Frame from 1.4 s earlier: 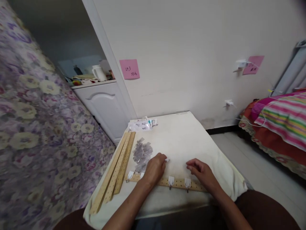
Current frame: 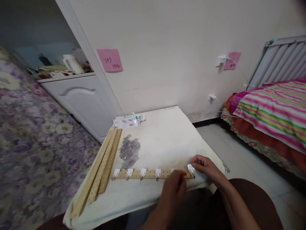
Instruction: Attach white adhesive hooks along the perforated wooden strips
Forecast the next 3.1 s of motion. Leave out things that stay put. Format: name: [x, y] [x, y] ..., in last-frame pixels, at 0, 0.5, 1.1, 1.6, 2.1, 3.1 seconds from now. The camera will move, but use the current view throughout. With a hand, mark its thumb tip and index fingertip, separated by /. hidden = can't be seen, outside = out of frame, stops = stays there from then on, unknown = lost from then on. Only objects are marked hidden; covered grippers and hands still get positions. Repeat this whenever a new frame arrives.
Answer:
left hand: [183, 182]/[187, 175] [186, 198]/[191, 188] [186, 196]/[187, 178] stops
right hand: [191, 164]/[192, 166] [190, 168]/[192, 168] [191, 167]/[191, 169] [191, 168]/[191, 169] [190, 168]/[192, 169] [190, 173]/[192, 170]

